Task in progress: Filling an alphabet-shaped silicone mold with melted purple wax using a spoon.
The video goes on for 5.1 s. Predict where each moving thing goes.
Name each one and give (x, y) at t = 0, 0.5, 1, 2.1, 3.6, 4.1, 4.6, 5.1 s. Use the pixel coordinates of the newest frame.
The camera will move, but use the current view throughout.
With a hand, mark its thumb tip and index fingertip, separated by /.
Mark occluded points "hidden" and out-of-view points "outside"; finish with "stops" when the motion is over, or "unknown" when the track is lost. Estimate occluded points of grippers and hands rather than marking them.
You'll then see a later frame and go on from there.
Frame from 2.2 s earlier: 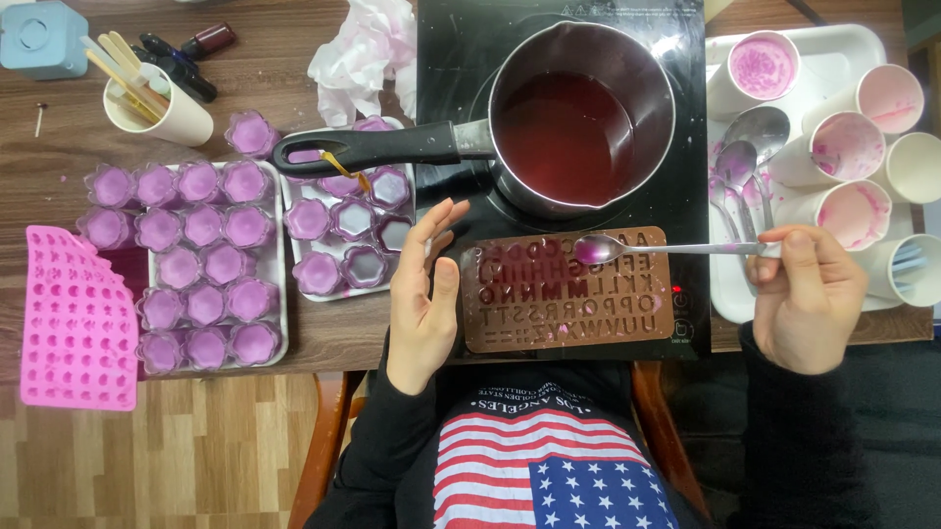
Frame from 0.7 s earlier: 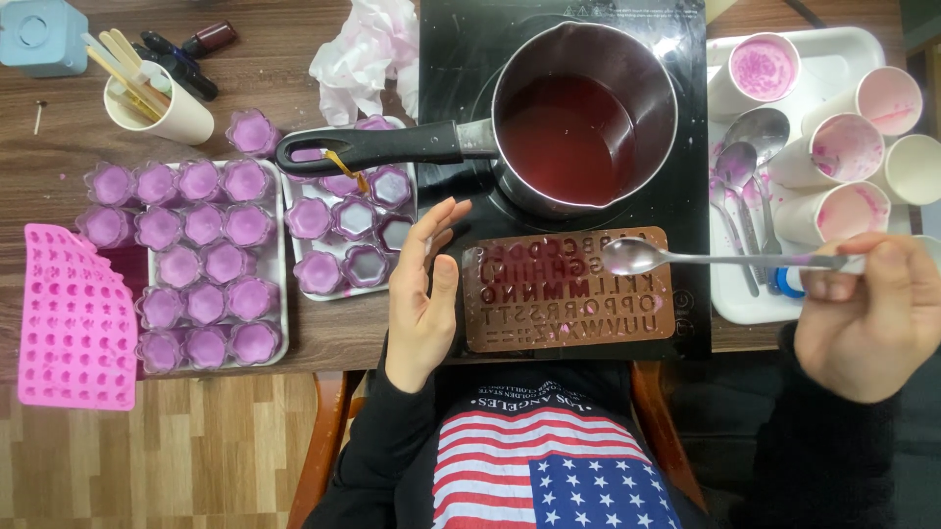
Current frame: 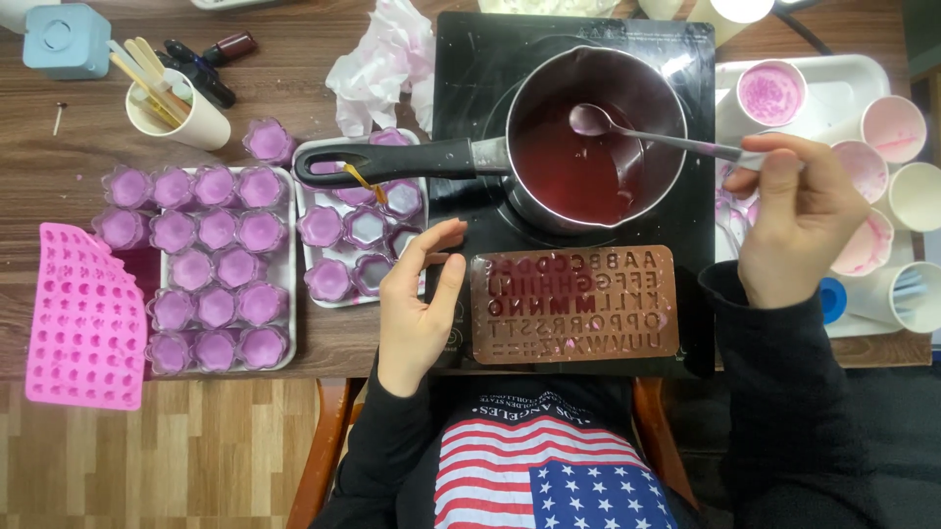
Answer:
long-handled metal spoon: (669, 141) (622, 169) (618, 172) (707, 221) (689, 274) (696, 274) (689, 259) (687, 260)
left hand: (460, 257)/(457, 223) (464, 263)/(460, 225) (466, 262)/(451, 214) (480, 265)/(457, 204) (478, 258)/(459, 204) stops
right hand: (774, 152)/(748, 156) (704, 151)/(683, 159) (739, 157)/(711, 165) (848, 213)/(813, 233) (810, 267)/(780, 278) (819, 266)/(789, 278) (813, 255)/(785, 266) (807, 255)/(777, 266)

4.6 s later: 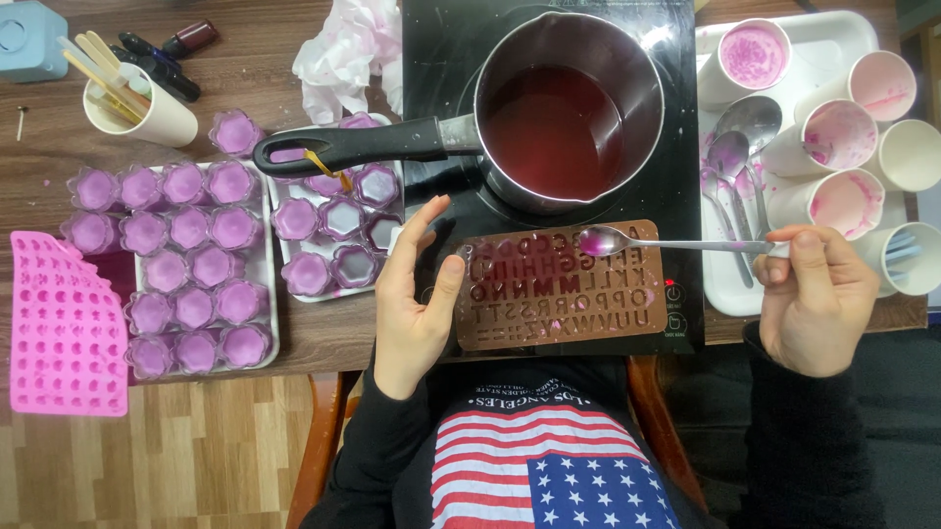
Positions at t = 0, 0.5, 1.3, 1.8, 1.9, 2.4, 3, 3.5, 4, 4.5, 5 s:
long-handled metal spoon: (682, 245) (681, 246) (690, 269) (686, 274) (701, 271) (744, 164) (689, 125) (690, 123) (680, 132) (669, 123) (621, 169)
brown silicone alphabet mold: (559, 285) (559, 285) (559, 285) (559, 285) (559, 285) (559, 285) (563, 293) (559, 291) (533, 289) (521, 297) (517, 290)
left hand: (460, 256)/(439, 201) (459, 256)/(438, 200) (456, 256)/(437, 202) (455, 256)/(434, 201) (455, 256)/(434, 201) (448, 262)/(443, 241) (463, 261)/(457, 247) (455, 257)/(454, 240) (428, 252)/(433, 243) (423, 246)/(434, 238) (425, 246)/(418, 222)
right hand: (808, 238)/(779, 249) (802, 238)/(771, 249) (805, 271)/(784, 279) (807, 282)/(786, 278) (851, 285)/(819, 288) (910, 193)/(862, 212) (833, 147)/(794, 159) (830, 141)/(792, 155) (804, 140)/(773, 152) (780, 123)/(755, 134) (717, 145)/(692, 163)

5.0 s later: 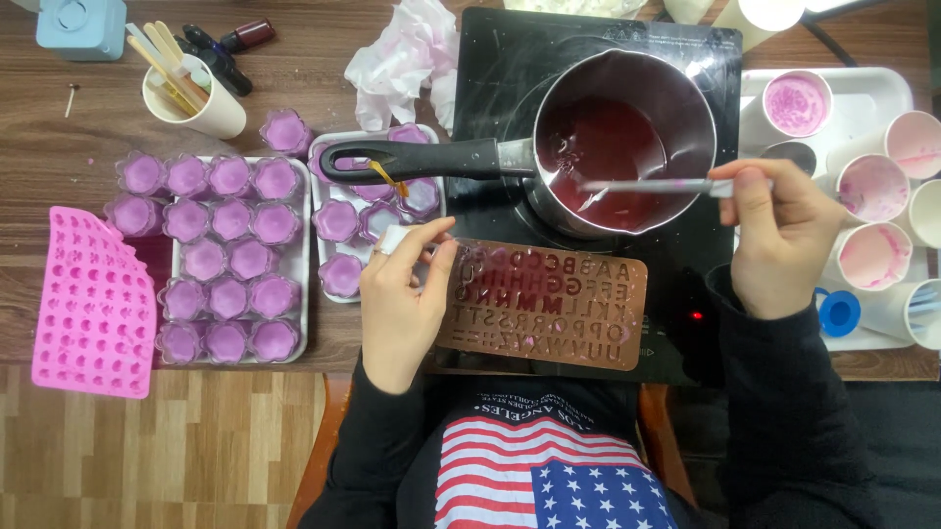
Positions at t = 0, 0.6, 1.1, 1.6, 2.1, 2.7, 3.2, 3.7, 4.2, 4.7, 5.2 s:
long-handled metal spoon: (647, 185) (652, 179) (690, 185) (684, 266) (664, 290) (669, 293) (670, 294) (685, 298) (689, 304) (691, 304) (719, 293)
left hand: (452, 245)/(446, 222) (454, 255)/(455, 230) (492, 266)/(492, 227) (482, 257)/(475, 218) stops
right hand: (745, 168)/(717, 183) (780, 179)/(746, 190) (825, 200)/(796, 214) (815, 262)/(782, 275) (775, 279)/(749, 289) (782, 280)/(753, 289) (785, 283)/(755, 291) (803, 285)/(773, 296) (805, 292)/(780, 297) (804, 295)/(779, 305) (872, 295)/(835, 312)

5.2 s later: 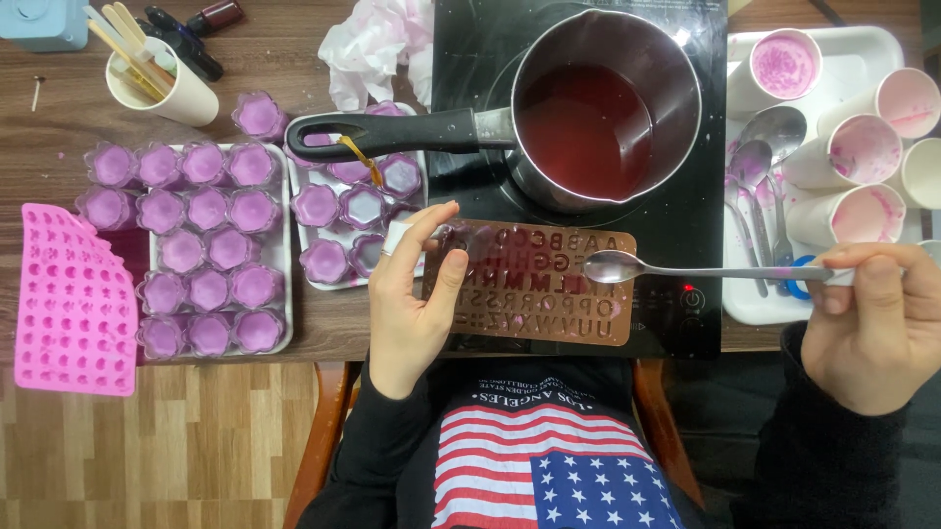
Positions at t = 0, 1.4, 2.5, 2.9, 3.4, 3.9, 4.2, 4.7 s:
long-handled metal spoon: (718, 272) (622, 154) (694, 185) (683, 257) (676, 266) (677, 265) (684, 265) (702, 268)
left hand: (465, 252)/(451, 207) (471, 265)/(420, 190) (493, 269)/(446, 191) (488, 264)/(446, 189) stops
right hand: (878, 269)/(839, 288) (743, 140)/(713, 149) (848, 187)/(808, 208) (818, 249)/(782, 261) (796, 254)/(768, 267) (798, 253)/(768, 265) (808, 254)/(777, 267) (826, 259)/(795, 272)

